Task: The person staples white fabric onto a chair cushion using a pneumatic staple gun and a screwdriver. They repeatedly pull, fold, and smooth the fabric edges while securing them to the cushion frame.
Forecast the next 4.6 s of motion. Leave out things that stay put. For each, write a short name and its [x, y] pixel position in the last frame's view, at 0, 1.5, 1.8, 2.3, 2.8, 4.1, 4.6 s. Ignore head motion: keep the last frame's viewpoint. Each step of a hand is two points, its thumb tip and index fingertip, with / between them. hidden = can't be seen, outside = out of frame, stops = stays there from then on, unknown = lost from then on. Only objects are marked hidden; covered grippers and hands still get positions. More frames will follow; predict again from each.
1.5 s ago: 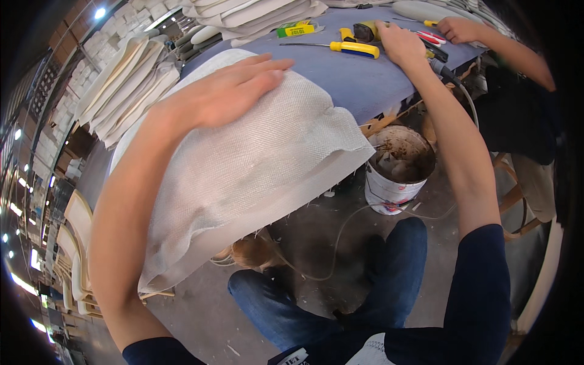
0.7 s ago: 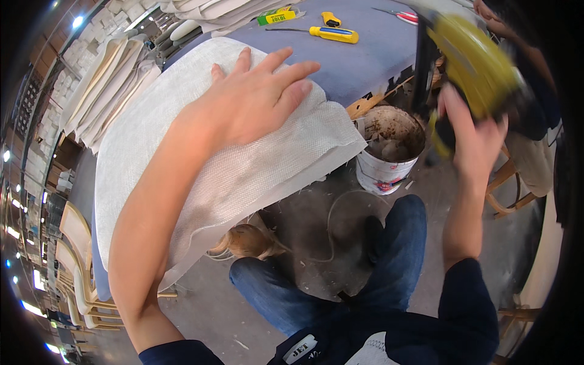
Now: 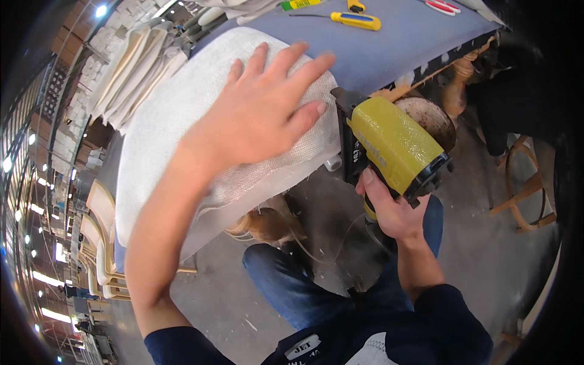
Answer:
yellow pneumatic staple gun: [394, 146] [371, 174] [373, 175] [365, 159] [377, 156] [365, 145] [373, 171]
white fabric-covered chair cushion: [224, 132] [238, 124] [241, 127] [233, 140] [222, 142] [221, 145] [223, 135]
left hand: [309, 96]/[325, 56] [285, 104]/[334, 65] [285, 110]/[335, 62] [284, 110]/[324, 55] [300, 109]/[317, 66] [244, 70]/[267, 28] [281, 117]/[307, 67]
right hand: [363, 179]/[364, 163] [345, 204]/[357, 151] [337, 204]/[353, 144] [338, 194]/[348, 145] [355, 181]/[348, 144] [347, 175]/[340, 142] [347, 194]/[341, 154]

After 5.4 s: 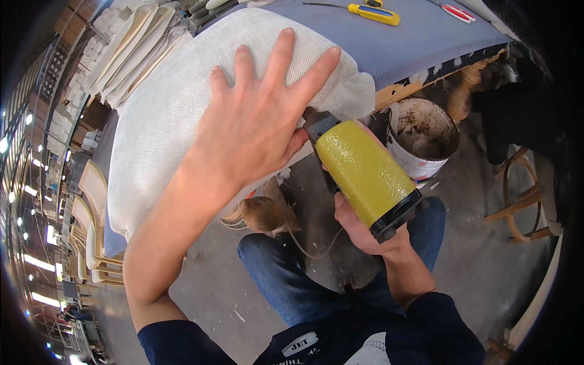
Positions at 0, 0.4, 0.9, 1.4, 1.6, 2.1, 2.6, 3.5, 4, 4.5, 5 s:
yellow pneumatic staple gun: [363, 173] [360, 176] [373, 153] [368, 181] [363, 180] [359, 169] [358, 159] [326, 197] [348, 187] [343, 200] [314, 205]
white fabric-covered chair cushion: [233, 111] [230, 113] [222, 123] [228, 115] [231, 114] [227, 130] [223, 126] [227, 127] [225, 138] [219, 133] [215, 134]
left hand: [274, 118]/[333, 54] [275, 127]/[335, 56] [290, 75]/[290, 34] [277, 112]/[315, 55] [272, 113]/[314, 56] [274, 120]/[297, 47] [247, 75]/[252, 44] [245, 130]/[295, 74] [236, 117]/[259, 51] [254, 140]/[280, 88] [239, 138]/[279, 85]
right hand: [331, 202]/[350, 132] [325, 198]/[346, 132] [353, 173]/[350, 136] [341, 197]/[337, 158] [338, 197]/[334, 158] [336, 192]/[336, 149] [328, 188]/[331, 144] [286, 223]/[314, 143] [317, 204]/[324, 142] [304, 217]/[318, 155] [283, 223]/[301, 153]

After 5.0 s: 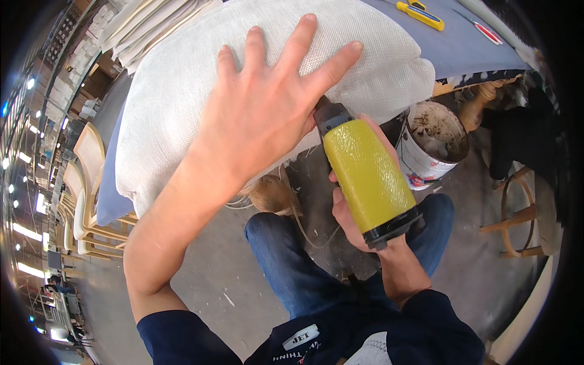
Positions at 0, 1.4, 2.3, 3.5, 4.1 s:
yellow pneumatic staple gun: [368, 177] [404, 141] [364, 181] [369, 182] [355, 190]
left hand: [290, 98]/[356, 50] [318, 91]/[336, 36] [277, 93]/[347, 55] [280, 104]/[333, 53] [266, 108]/[332, 51]
right hand: [330, 194]/[360, 122] [371, 170]/[374, 126] [331, 189]/[359, 116] [326, 186]/[354, 122] [321, 194]/[342, 124]

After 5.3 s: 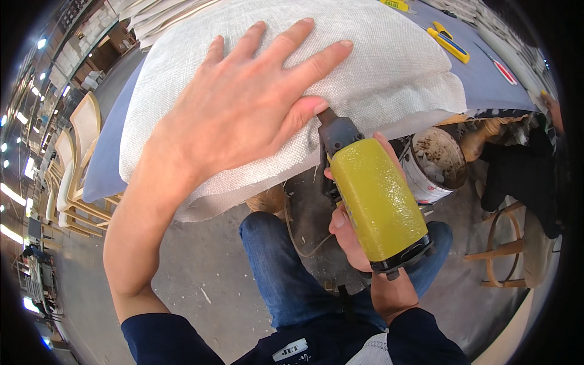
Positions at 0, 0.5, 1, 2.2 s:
yellow pneumatic staple gun: [376, 199] [369, 201] [401, 231] [429, 251]
white fabric-covered chair cushion: [287, 96] [292, 98] [337, 78] [344, 91]
left hand: [323, 107]/[339, 53] [322, 104]/[343, 50] [291, 149]/[317, 67] [317, 139]/[343, 118]
right hand: [327, 209]/[370, 140] [328, 203]/[363, 138] [370, 250]/[392, 200] [395, 273]/[424, 219]

